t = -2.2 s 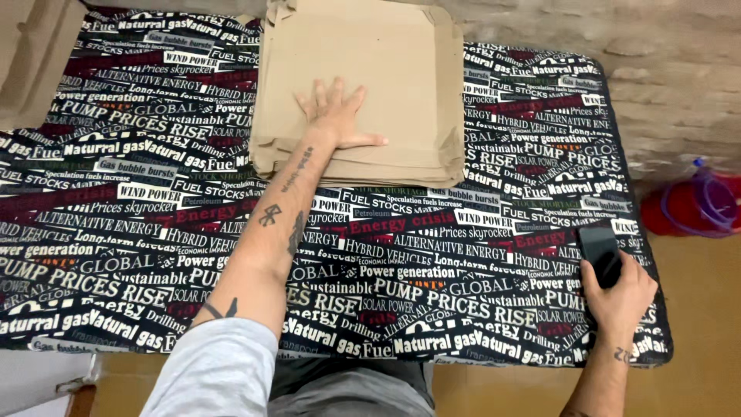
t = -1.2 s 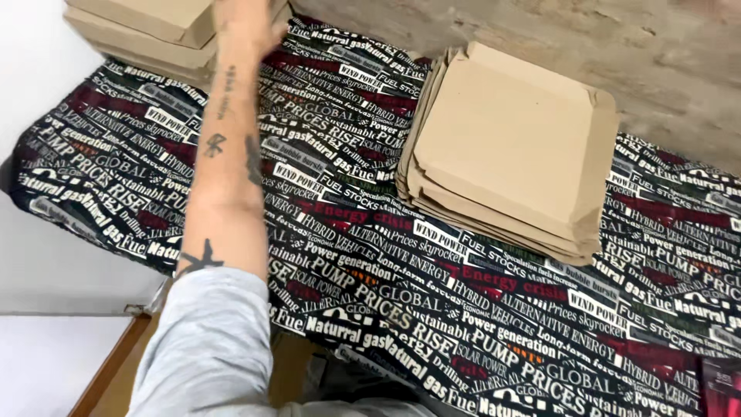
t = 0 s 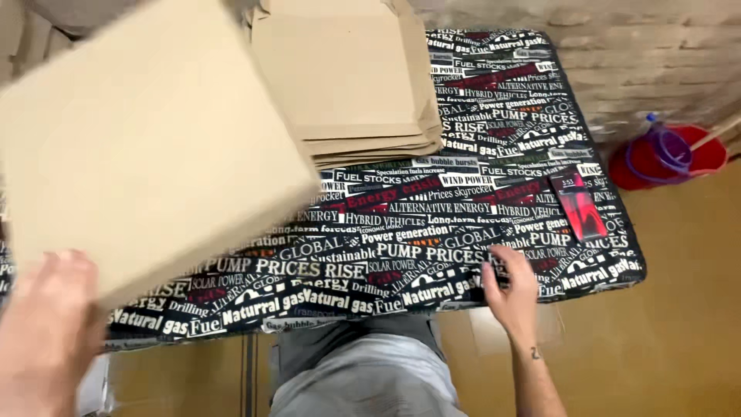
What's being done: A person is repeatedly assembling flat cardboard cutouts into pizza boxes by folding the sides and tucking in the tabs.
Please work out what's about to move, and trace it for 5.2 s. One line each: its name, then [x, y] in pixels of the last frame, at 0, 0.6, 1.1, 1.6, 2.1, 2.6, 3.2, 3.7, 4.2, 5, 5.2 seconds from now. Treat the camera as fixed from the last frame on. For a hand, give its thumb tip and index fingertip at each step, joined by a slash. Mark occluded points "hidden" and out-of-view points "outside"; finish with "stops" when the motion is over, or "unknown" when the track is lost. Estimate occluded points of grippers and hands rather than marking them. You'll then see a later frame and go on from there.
brown cardboard pizza box lid: [145, 156] [367, 274] [380, 277] [385, 274] [385, 275] [394, 303] [337, 240] [114, 262] [128, 300] stops
brown cardboard pizza box base: hidden hidden hidden hidden hidden hidden [377, 260] [368, 274] [395, 274] [403, 273] [404, 275]
left hand: [86, 300]/[81, 271] [333, 361]/[322, 333] [368, 379]/[354, 340] [368, 399]/[348, 340] [368, 399]/[352, 334] [368, 376]/[369, 345] [273, 323]/[249, 307] [121, 324]/[77, 341] [330, 382]/[334, 372] [330, 384]/[335, 373] [324, 388]/[332, 372]
right hand: [488, 265]/[491, 250] [454, 299]/[447, 277] [467, 305]/[458, 276] [478, 324]/[462, 278] [425, 344]/[479, 280] [433, 330]/[454, 294] [450, 329]/[468, 295] [372, 369]/[365, 349] [385, 356]/[378, 354] stops

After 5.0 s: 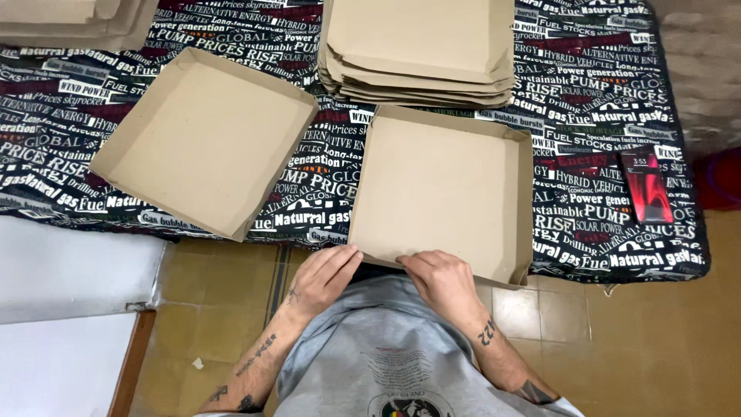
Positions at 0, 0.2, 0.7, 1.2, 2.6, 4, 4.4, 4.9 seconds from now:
brown cardboard pizza box base: [443, 192] [443, 195] [436, 193] [424, 212] [422, 194] [414, 214] [421, 214] [422, 205]
left hand: [359, 265]/[365, 259] [352, 270]/[361, 261] [343, 271]/[338, 268] [310, 228]/[310, 222] [345, 283]/[336, 277] [323, 284]/[317, 288] [375, 314]/[353, 301] [351, 321]/[342, 307]
right hand: [409, 273]/[403, 268] [408, 274]/[403, 269] [427, 278]/[416, 278] [520, 269]/[503, 269] [425, 278]/[414, 281] [520, 224]/[507, 207] [407, 310]/[401, 302] [418, 296]/[406, 287]

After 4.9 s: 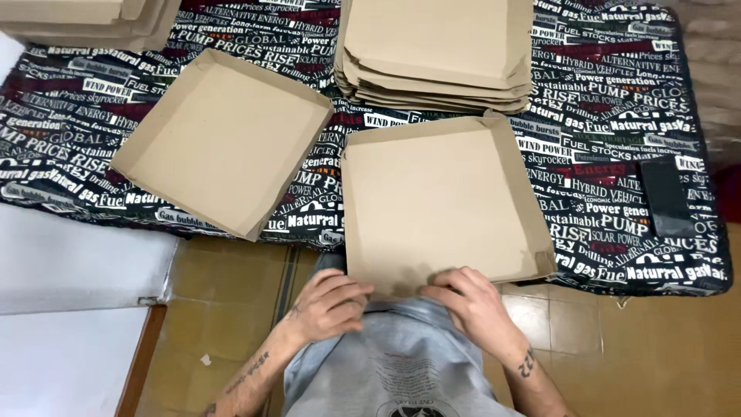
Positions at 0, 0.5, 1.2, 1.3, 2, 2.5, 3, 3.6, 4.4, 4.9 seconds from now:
brown cardboard pizza box lid: [222, 142] [222, 142] [222, 142] [222, 142] [222, 142] [222, 142] [222, 142] [219, 146] [268, 202] [406, 215]
brown cardboard pizza box base: [440, 206] [441, 225] [454, 214] [451, 212] [418, 197] [415, 209] [481, 146] [438, 28] [419, 46] [419, 46]
left hand: [366, 320]/[356, 306] [330, 222]/[331, 207] [346, 237]/[348, 232] [340, 239]/[339, 236] [337, 274]/[337, 240] [331, 267]/[346, 260] [360, 242]/[371, 230] [297, 193]/[285, 170] [290, 307]/[286, 306] [322, 295]/[323, 291]
right hand: [433, 298]/[421, 289] [506, 311]/[491, 315] [516, 271]/[513, 277] [518, 270]/[515, 276] [496, 268]/[504, 243] [476, 294]/[452, 268] [588, 214]/[552, 211] [473, 88]/[461, 67] [345, 255]/[338, 254] [409, 305]/[403, 301]

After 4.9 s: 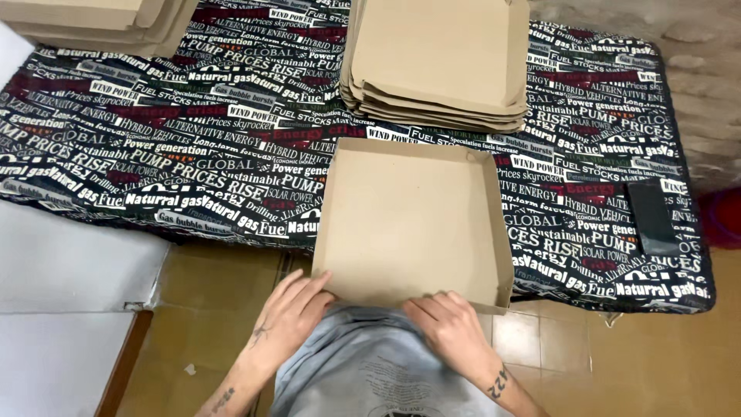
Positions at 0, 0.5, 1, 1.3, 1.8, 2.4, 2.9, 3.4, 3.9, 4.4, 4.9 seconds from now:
brown cardboard pizza box lid: [413, 224] [429, 220] [435, 238] [424, 211] [438, 217] [426, 237] [419, 214] [436, 212] [435, 209] [441, 253] [417, 212]
left hand: [326, 300]/[328, 297] [336, 295]/[332, 278] [307, 253]/[304, 242] [336, 267]/[345, 267] [375, 292]/[370, 295] [339, 256]/[346, 252] [325, 272]/[320, 259] [359, 273]/[354, 284] [357, 295]/[353, 288] [317, 235]/[317, 232] [331, 255]/[326, 266]
right hand: [412, 313]/[406, 309] [455, 300]/[437, 300] [530, 257]/[537, 244] [525, 221]/[519, 206] [411, 301]/[397, 294] [442, 336]/[425, 335] [525, 252]/[515, 255] [414, 293]/[408, 276] [413, 294]/[403, 293] [548, 335]/[534, 337] [543, 284]/[536, 264]

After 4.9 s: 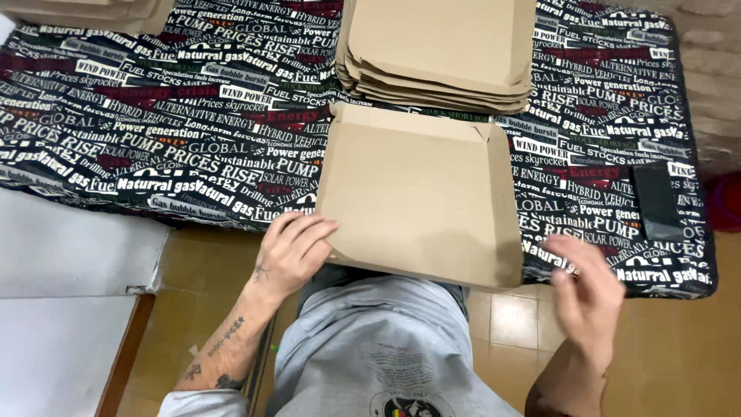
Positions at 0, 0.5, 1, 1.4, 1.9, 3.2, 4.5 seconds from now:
brown cardboard pizza box lid: [417, 195] [423, 210] [486, 151] [464, 19] [441, 15] [451, 25] [451, 25]
brown cardboard pizza box lid: outside outside outside outside outside outside [261, 132]
left hand: [327, 239]/[323, 250] [332, 278]/[336, 263] [342, 201]/[359, 198] [356, 30]/[372, 27] [409, 64]/[385, 29] outside [198, 235]/[202, 205]
right hand: [547, 269]/[540, 249] [511, 275]/[480, 258] [601, 180]/[577, 175] [527, 52]/[518, 27] [466, 68]/[473, 62] [450, 45]/[464, 22] [375, 179]/[368, 166]

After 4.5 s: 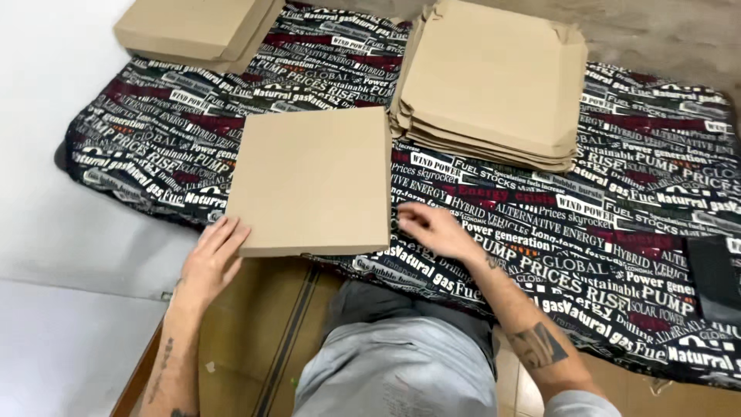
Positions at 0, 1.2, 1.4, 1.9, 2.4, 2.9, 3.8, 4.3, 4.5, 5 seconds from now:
brown cardboard pizza box lid: [313, 180] [298, 90] [499, 114] [497, 249] [493, 249] [490, 246] [459, 271] [473, 258] [483, 257] [472, 271]
brown cardboard pizza box base: hidden [299, 241] [299, 241] [275, 174] stops
left hand: [239, 262]/[249, 235] [233, 209]/[204, 170] [337, 260]/[314, 208] [292, 252]/[303, 235] [401, 297]/[409, 294] [395, 299]/[393, 295] [353, 292]/[350, 287] [387, 313]/[387, 317] [399, 306]/[393, 312] [382, 284]/[386, 276]
right hand: [407, 229]/[401, 217] [416, 240]/[440, 202] [497, 272]/[550, 243] [555, 342]/[546, 344] [468, 333]/[467, 320] [442, 322]/[426, 312] [556, 337]/[542, 337] [557, 335]/[549, 314] [442, 348]/[443, 319] [475, 364]/[453, 351]

